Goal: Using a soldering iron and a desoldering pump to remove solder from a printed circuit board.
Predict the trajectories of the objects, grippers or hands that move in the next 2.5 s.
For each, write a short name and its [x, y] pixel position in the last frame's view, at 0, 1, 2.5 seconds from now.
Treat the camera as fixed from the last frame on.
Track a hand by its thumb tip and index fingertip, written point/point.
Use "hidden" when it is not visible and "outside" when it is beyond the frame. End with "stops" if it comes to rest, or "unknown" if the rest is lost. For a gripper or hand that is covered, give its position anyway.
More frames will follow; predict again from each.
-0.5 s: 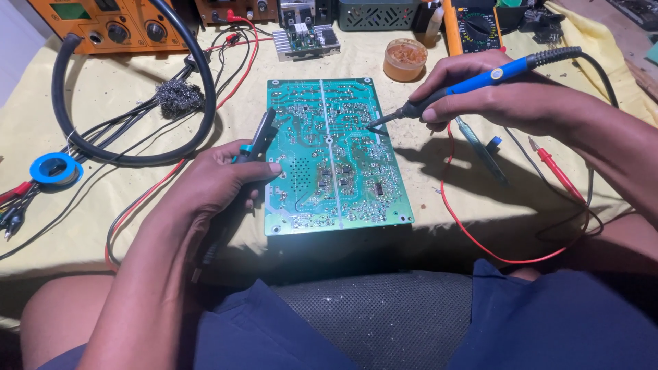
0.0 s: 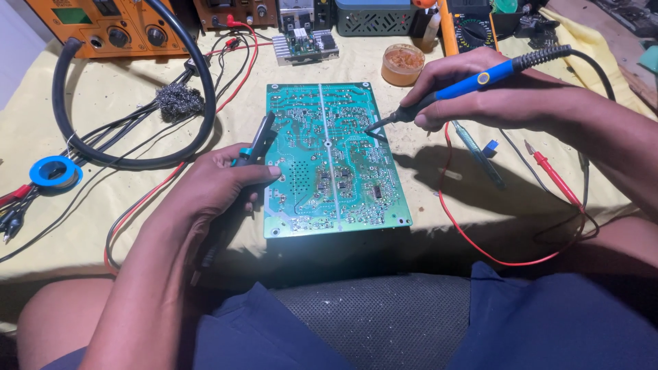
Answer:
blue soldering iron: [468, 84] [458, 95] [449, 82]
right hand: [421, 124]/[404, 110] [406, 116]/[408, 106] [406, 114]/[401, 105]

